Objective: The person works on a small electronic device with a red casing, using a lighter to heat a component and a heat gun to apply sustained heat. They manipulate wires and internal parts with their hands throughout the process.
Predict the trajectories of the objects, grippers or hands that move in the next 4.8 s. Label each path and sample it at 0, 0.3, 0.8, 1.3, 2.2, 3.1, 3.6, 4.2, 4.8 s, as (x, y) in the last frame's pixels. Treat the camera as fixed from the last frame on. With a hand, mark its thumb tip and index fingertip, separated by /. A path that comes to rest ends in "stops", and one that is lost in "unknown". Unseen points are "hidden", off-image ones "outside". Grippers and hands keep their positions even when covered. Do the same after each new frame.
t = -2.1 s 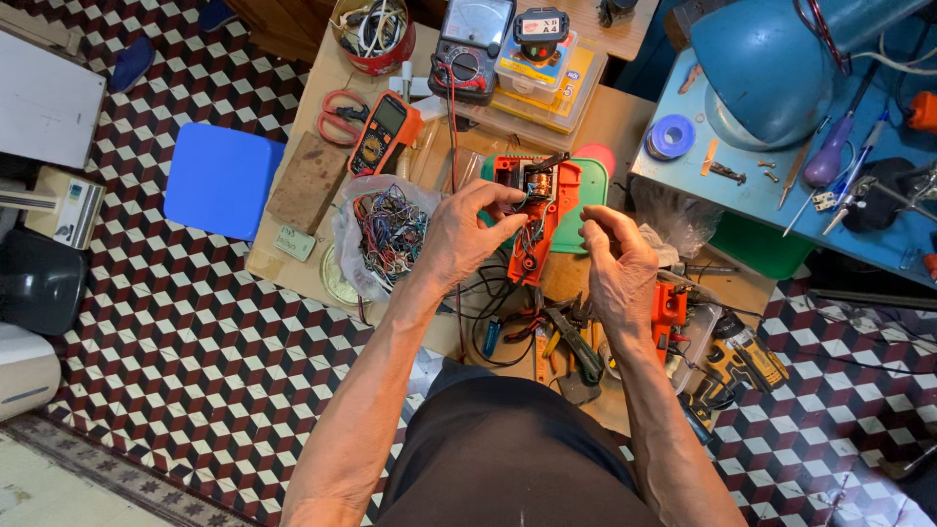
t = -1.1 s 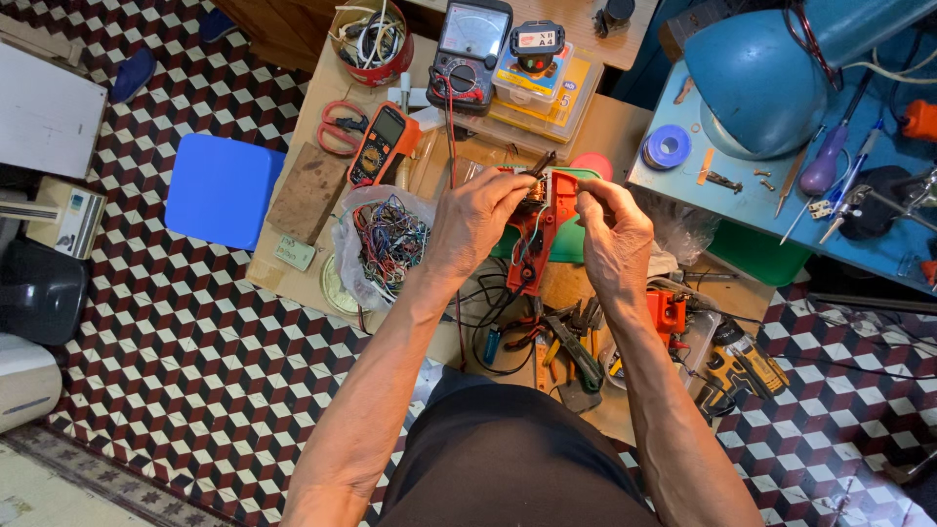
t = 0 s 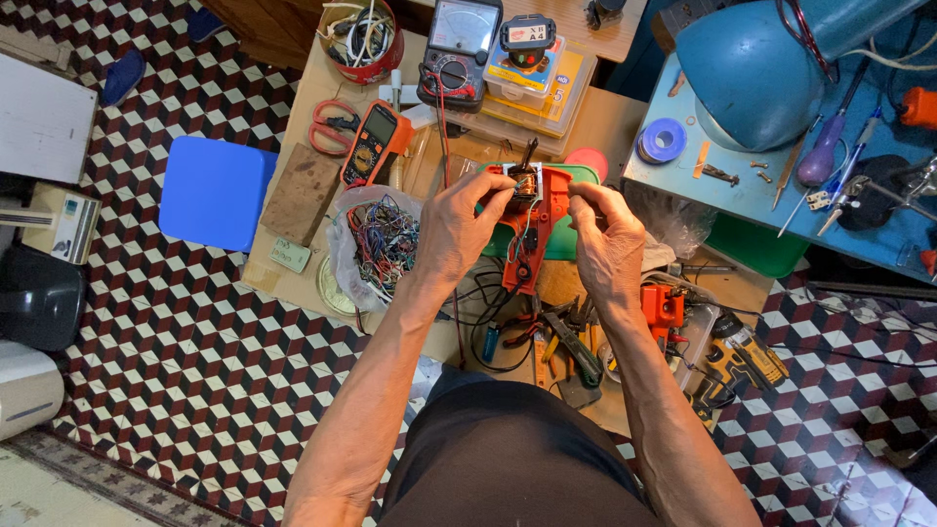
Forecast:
left hand: (511, 193)/(508, 181) (507, 191)/(505, 179) (512, 191)/(512, 180) (512, 192)/(515, 182) stops
right hand: (576, 198)/(571, 187) (576, 199)/(571, 188) (576, 200)/(571, 188) (575, 201)/(570, 189) (574, 200)/(569, 188) (575, 208)/(570, 195) (582, 214)/(580, 201) (555, 184)/(547, 176) (559, 183)/(554, 183)

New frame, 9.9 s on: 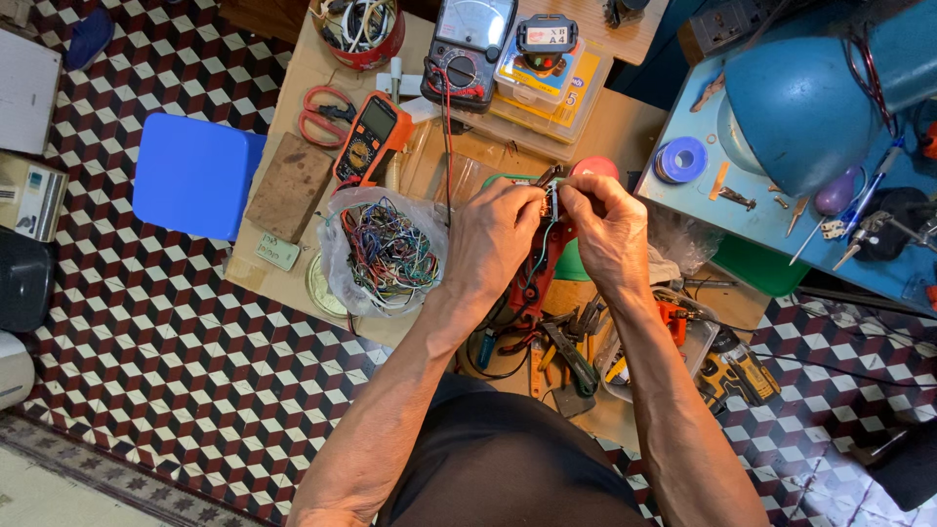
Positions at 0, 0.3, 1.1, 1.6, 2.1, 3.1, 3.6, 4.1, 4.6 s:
right hand: (565, 192)/(561, 184) (563, 196)/(560, 185) (613, 276)/(611, 261) (687, 336)/(687, 322) (681, 331)/(680, 316) (559, 183)/(556, 188) (558, 181)/(556, 190) (594, 186)/(579, 185) (667, 300)/(655, 290)

